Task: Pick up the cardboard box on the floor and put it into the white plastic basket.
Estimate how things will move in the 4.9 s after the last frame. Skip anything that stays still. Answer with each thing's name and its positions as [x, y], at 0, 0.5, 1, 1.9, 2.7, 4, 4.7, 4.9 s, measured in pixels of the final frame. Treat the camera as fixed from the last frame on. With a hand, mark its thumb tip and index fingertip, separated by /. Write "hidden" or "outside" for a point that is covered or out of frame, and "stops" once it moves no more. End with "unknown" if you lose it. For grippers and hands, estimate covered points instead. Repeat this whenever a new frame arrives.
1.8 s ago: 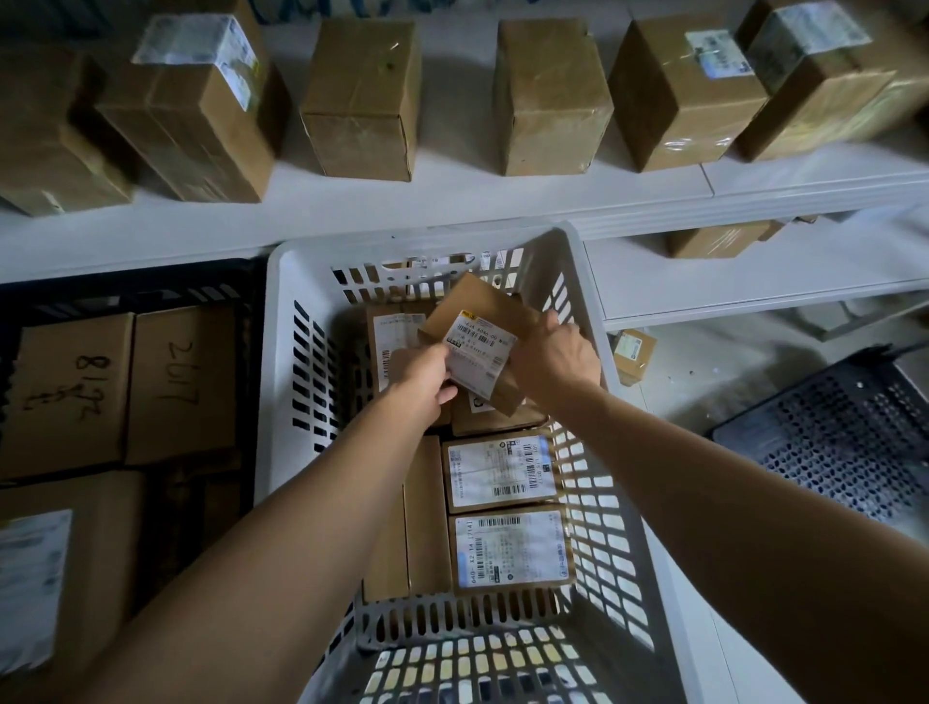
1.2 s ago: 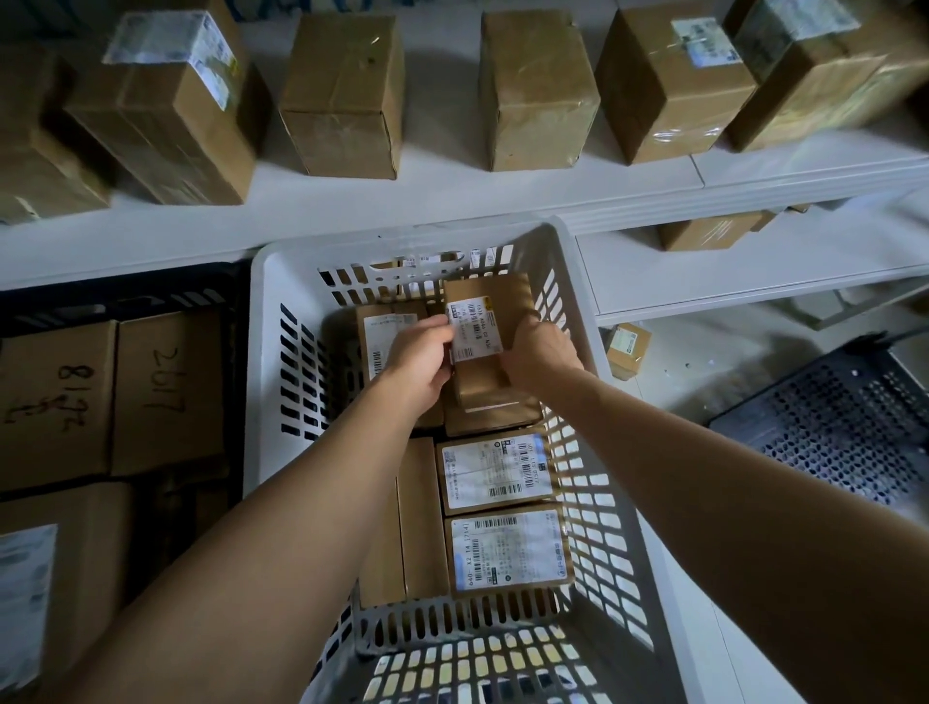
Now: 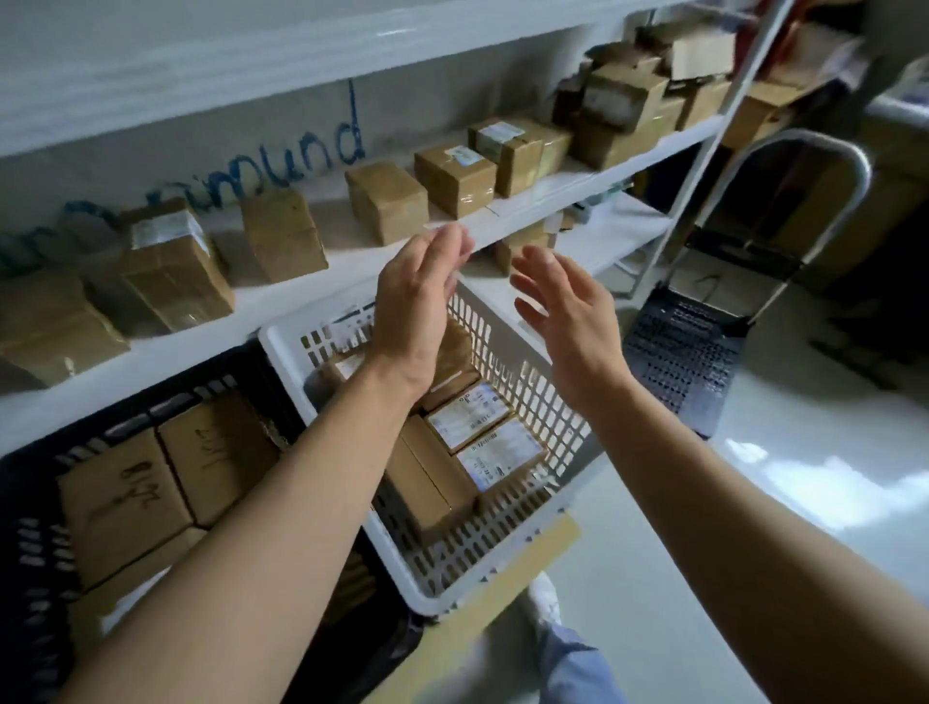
cardboard box with blue-cornered label and small gash: hidden outside outside outside outside [604, 496] [447, 389] [410, 373]
left hand: [457, 225]/[478, 232] outside outside outside outside [536, 484]/[531, 470] [400, 393]/[405, 398] [376, 383]/[380, 389]
right hand: [533, 253]/[515, 249] outside outside outside outside [651, 426]/[647, 450] [460, 336]/[452, 337] [409, 327]/[407, 320]

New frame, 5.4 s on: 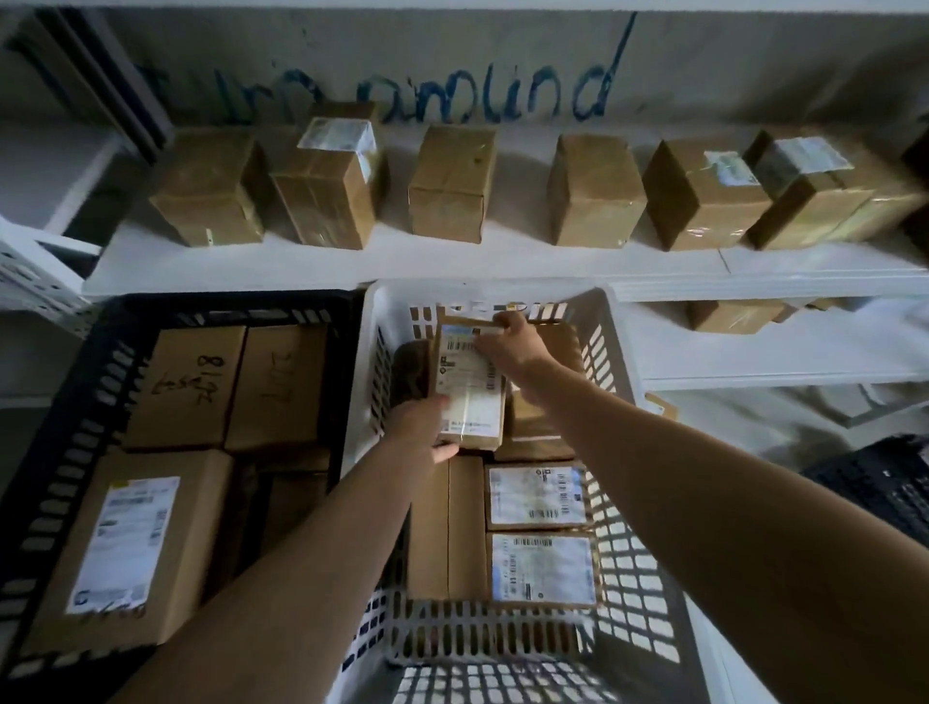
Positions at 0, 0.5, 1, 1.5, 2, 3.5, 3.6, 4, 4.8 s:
cardboard box with blue-cornered label and small gash: [470, 380] [468, 371] [470, 382] [482, 381] [469, 396] [570, 474] [571, 475] [560, 490] [560, 490]
left hand: [458, 403]/[444, 403] [459, 384]/[451, 389] [424, 368]/[425, 388] [455, 378]/[452, 370] [450, 387]/[443, 373] [552, 418]/[539, 435] [542, 409]/[516, 426] [576, 347]/[585, 374] unknown
right hand: [478, 342]/[491, 322] [466, 328]/[468, 322] [467, 333]/[466, 325] [528, 345]/[521, 337] [505, 356]/[506, 358] unknown

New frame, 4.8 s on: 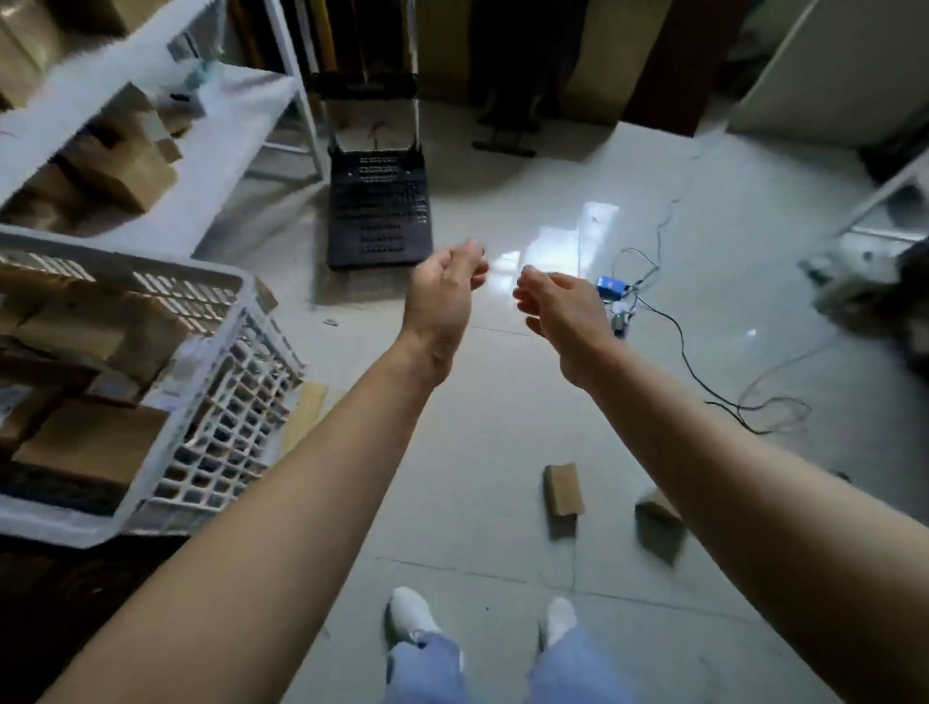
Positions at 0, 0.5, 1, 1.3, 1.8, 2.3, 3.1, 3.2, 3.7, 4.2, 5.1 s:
slim cardboard box with large white label: [563, 491] [563, 491] [563, 491] [569, 493] [587, 452] [604, 320] [211, 354] [146, 357] outside [25, 362] [99, 424]
left hand: [473, 243]/[490, 257] [643, 394]/[644, 405] [588, 461]/[588, 463] [573, 464]/[569, 468] [581, 414]/[569, 427] [580, 312]/[560, 304] [123, 446]/[38, 445] [61, 458]/outside outside outside [50, 446]/[49, 458]
right hand: [523, 271]/[512, 292] [676, 421]/[676, 430] [615, 493]/[610, 503] [592, 500]/[588, 507] [617, 453]/[611, 461] [649, 312]/[650, 310] [308, 316]/[218, 266] [245, 311]/[148, 258] outside [27, 313]/[44, 319] [116, 379]/[125, 396]

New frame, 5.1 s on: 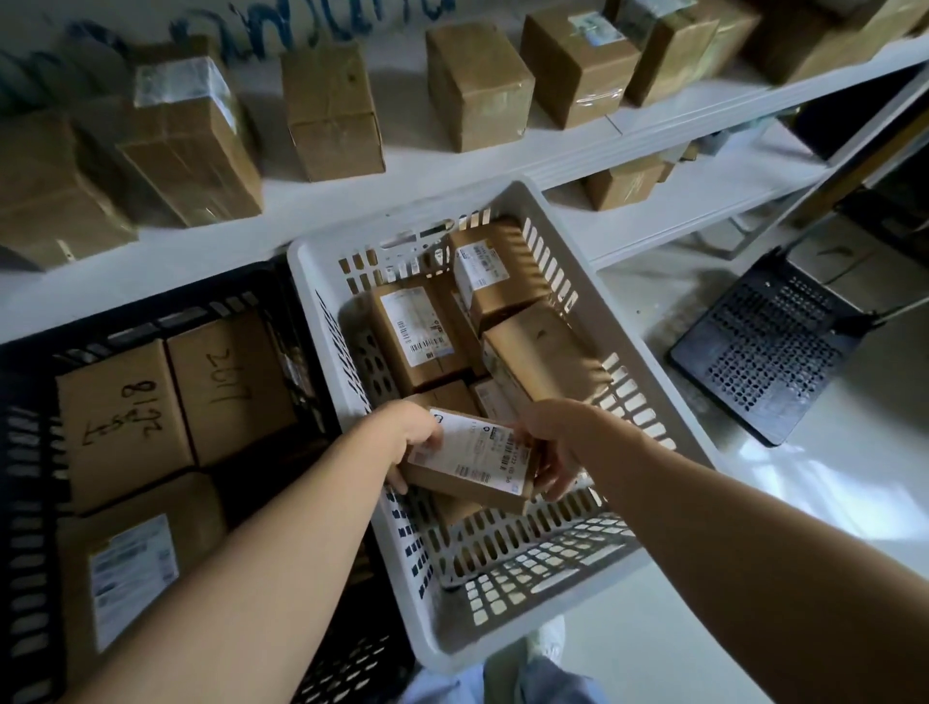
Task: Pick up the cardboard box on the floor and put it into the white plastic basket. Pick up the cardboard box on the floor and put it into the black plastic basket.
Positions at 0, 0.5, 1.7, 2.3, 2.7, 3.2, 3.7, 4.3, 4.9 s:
slim cardboard box with large white label: [470, 459] [556, 459] stops
left hand: [433, 451]/[418, 442] [522, 481]/[500, 478] [537, 396]/[542, 401] outside unknown
right hand: [516, 441]/[511, 468] [582, 410]/[583, 426] [603, 369]/[606, 384] outside unknown

